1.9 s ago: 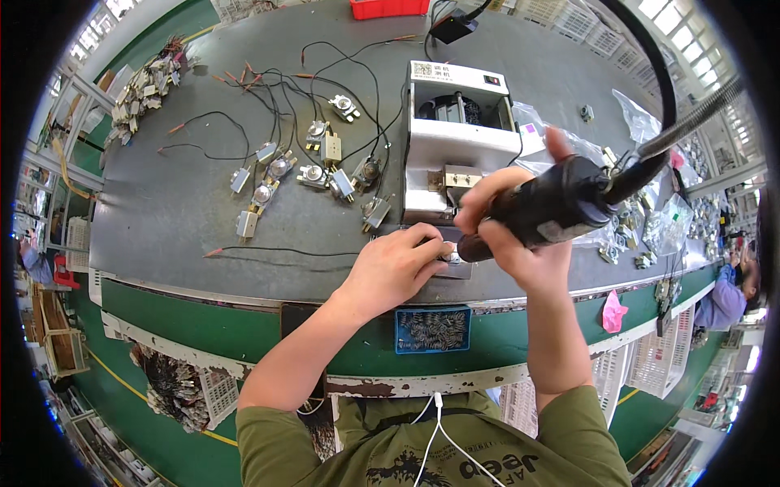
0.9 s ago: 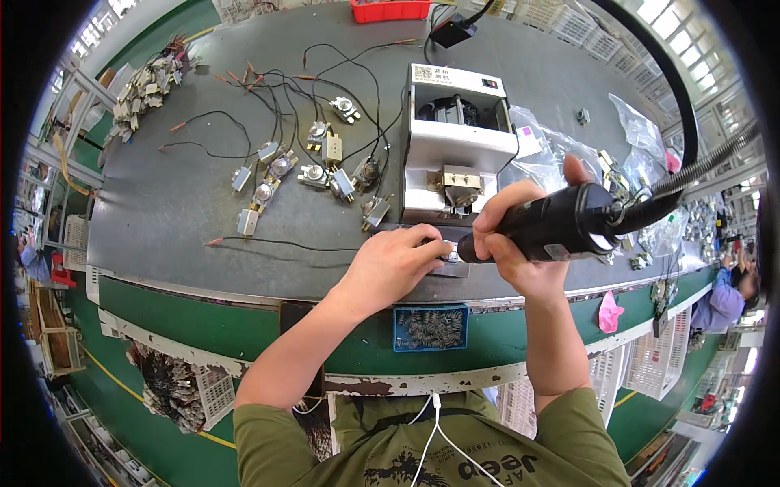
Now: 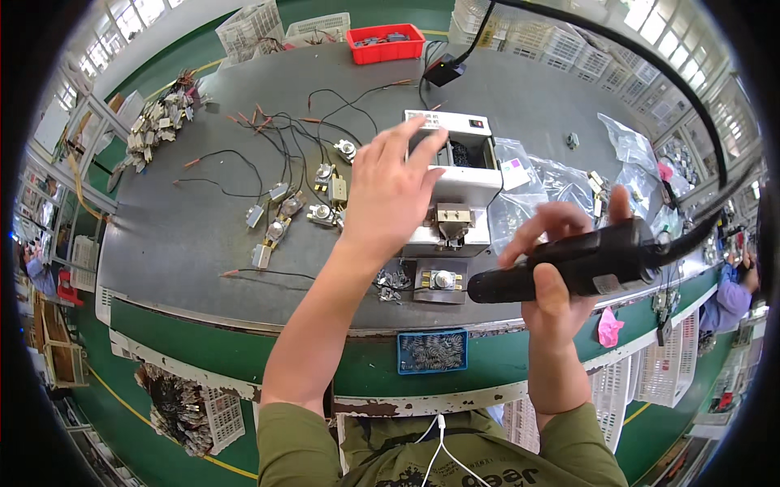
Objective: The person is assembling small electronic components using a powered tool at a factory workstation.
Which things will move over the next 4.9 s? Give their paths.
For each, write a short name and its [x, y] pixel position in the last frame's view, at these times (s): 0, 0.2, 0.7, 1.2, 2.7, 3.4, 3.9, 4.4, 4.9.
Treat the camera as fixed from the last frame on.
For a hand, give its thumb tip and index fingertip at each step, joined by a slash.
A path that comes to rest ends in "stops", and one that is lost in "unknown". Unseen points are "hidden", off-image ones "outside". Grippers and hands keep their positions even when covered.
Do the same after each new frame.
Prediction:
black electric screwdriver: [573, 265] [576, 265] [500, 242] [505, 226] [523, 169] stops
metal thermostat with black wire: [441, 280] [446, 277] hidden hidden [420, 292] [423, 295] [420, 295] [425, 297] [427, 297]
left hand: [434, 170]/[438, 148] [434, 279]/[438, 258] [433, 295]/[429, 278] [440, 290]/[431, 273] [405, 308]/[415, 281] [406, 310]/[416, 283] [401, 312]/[410, 284] [405, 313]/[415, 286] [408, 314]/[416, 287]
right hand: [541, 265]/[616, 178] [539, 259]/[625, 178] [445, 247]/[534, 165] [445, 232]/[517, 152] [457, 291]/[454, 279] [466, 306]/[460, 283] [544, 277]/[542, 273] [565, 265]/[569, 255] [551, 262]/[559, 251]

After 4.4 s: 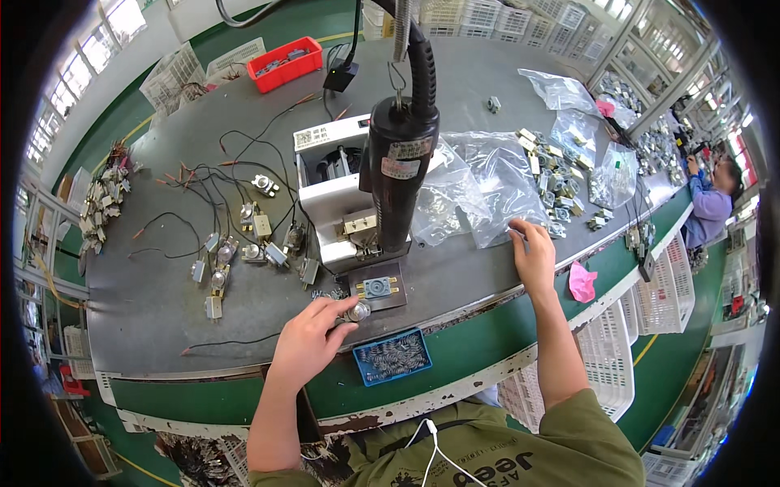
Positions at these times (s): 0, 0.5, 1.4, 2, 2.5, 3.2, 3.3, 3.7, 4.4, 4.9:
black electric screwdriver: [400, 164] [400, 164] [400, 164] [400, 164] [400, 164] [400, 164] [400, 164] [400, 164] [390, 165] [425, 189]
metal thermostat with black wire: [358, 312] [359, 311] [353, 312] [356, 306] [355, 311] [358, 311] [358, 311] [360, 310] [362, 290] [381, 287]
left hand: [353, 329]/[354, 301] [355, 329]/[355, 301] [349, 329]/[349, 301] [346, 323]/[346, 296] [350, 327]/[349, 300] [353, 327]/[353, 300] [353, 326]/[353, 299] [355, 327]/[356, 299] [359, 311]/[358, 284] [375, 301]/[373, 280]
right hand: [513, 235]/[514, 224] [498, 236]/[503, 223] [434, 220]/[434, 211] [441, 246]/[437, 232] [390, 365]/[388, 357] [393, 291]/[385, 278] [391, 291]/[384, 280] [391, 291]/[386, 285] [337, 233]/[367, 132] [455, 235]/[400, 104]

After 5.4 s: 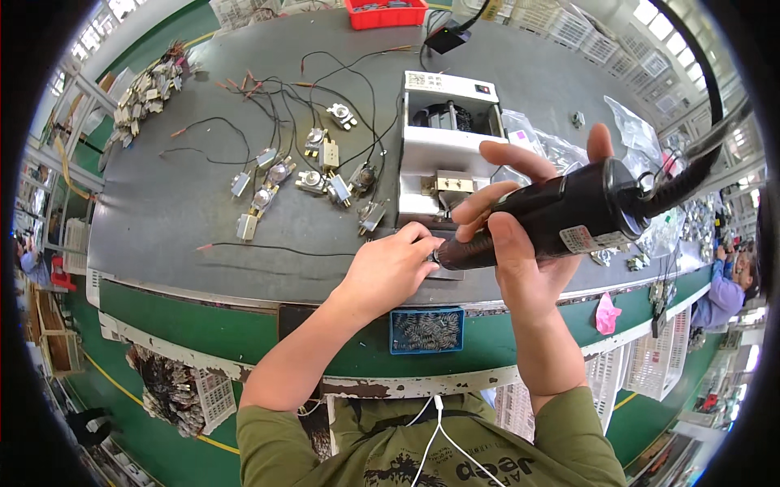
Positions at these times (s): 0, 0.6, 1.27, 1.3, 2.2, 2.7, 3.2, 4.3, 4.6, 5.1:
black electric screwdriver: [555, 219] [529, 214] [530, 218] [530, 218] [509, 201] [510, 213] [493, 212] [534, 142] stops
right hand: [493, 214]/[593, 121] [472, 207]/[564, 135] [475, 210]/[568, 138] [476, 211]/[569, 139] [451, 229]/[501, 105] [444, 210]/[527, 127] [440, 217]/[515, 121] [471, 152]/[533, 56] [470, 151]/[537, 73] [475, 138]/[554, 71]

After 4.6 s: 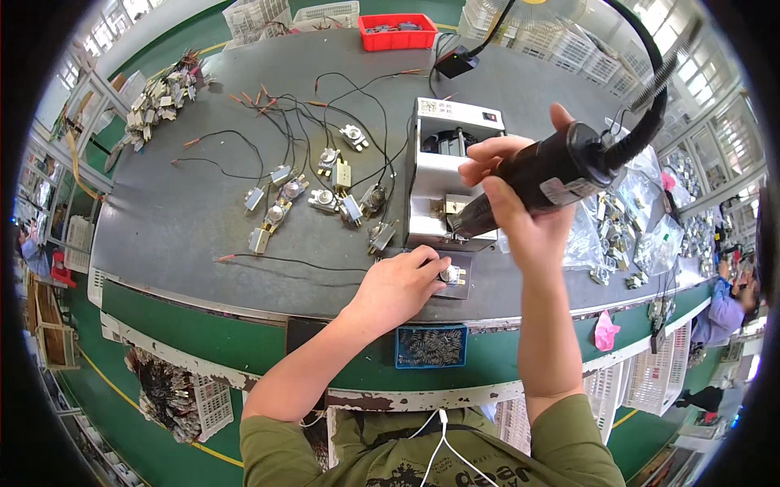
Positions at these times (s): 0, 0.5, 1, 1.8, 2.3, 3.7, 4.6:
black electric screwdriver: [536, 179] [537, 173] [545, 193] [544, 239] [539, 239] [536, 173] [536, 173]
metal thermostat with black wire: [350, 208] [350, 208] [350, 208] [350, 208] [350, 208] [350, 208] [362, 240]
left hand: [441, 287]/[445, 264] [440, 288]/[445, 264] [443, 288]/[445, 264] [443, 289]/[444, 266] [440, 287]/[446, 262] [237, 410]/[225, 402] [357, 259]/[362, 225]
right hand: [480, 178]/[543, 104] [485, 166]/[559, 103] [482, 192]/[576, 123] [487, 233]/[573, 168] [475, 240]/[542, 171] [562, 233]/[622, 200] [403, 306]/[399, 253]

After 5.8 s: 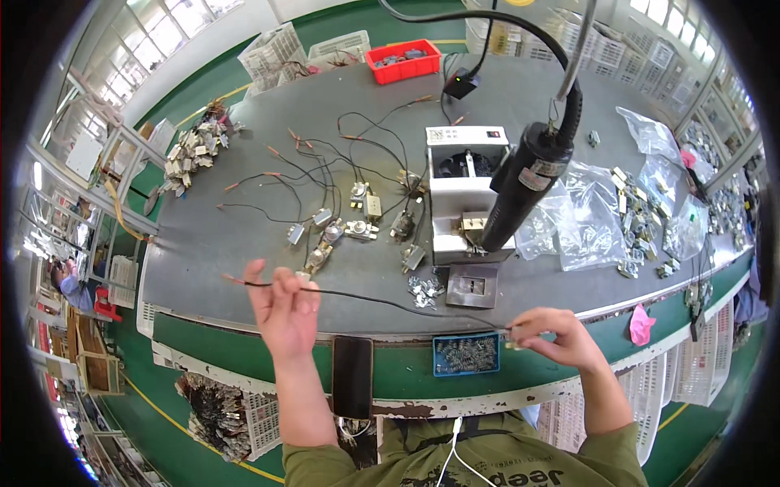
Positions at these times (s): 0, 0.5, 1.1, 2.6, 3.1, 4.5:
black electric screwdriver: [528, 180] [528, 180] [528, 180] [587, 237] [546, 244] [543, 252]
metal thermostat with black wire: [514, 336] [505, 315] [468, 285] [476, 285] hidden [476, 285]
left hand: [263, 282]/[266, 248] [385, 334]/[382, 310] [430, 302]/[433, 289] [471, 303]/[472, 286] unknown
right hand: [523, 350]/[515, 335] [492, 328]/[488, 306] [472, 299]/[468, 277] [644, 235]/[586, 143] [495, 246]/[564, 175] [489, 257]/[559, 181]

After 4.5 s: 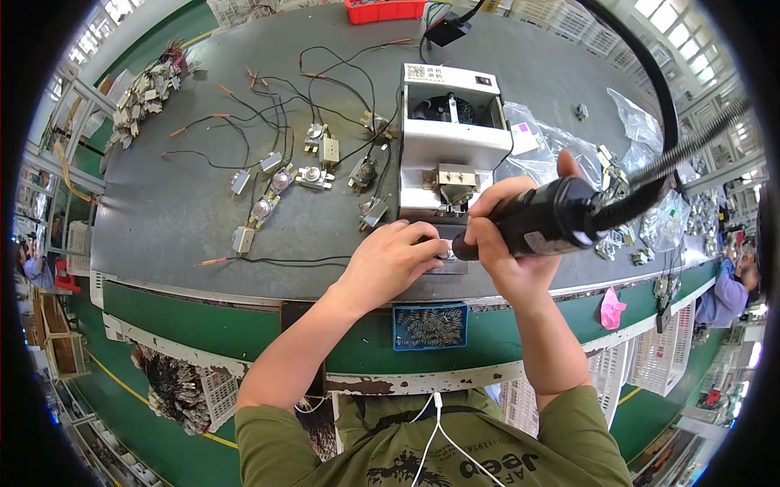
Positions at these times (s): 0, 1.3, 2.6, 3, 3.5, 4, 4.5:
black electric screwdriver: [536, 220] [563, 231] [508, 224] [496, 214] [578, 191] [574, 132] [574, 132]
metal thermostat with black wire: [446, 250] [432, 251] hidden hidden [435, 243] [420, 259] [418, 266]
left hand: [437, 264]/[441, 248] [430, 264]/[430, 244] [432, 263]/[429, 238] [432, 264]/[428, 243] [428, 258]/[434, 232] [410, 276]/[415, 250] [408, 283]/[416, 257]
right hand: [471, 219]/[569, 141] [503, 224]/[634, 146] [454, 208]/[556, 151] [430, 219]/[514, 132] [509, 184]/[612, 118] [448, 257]/[447, 237] [484, 281]/[490, 273]

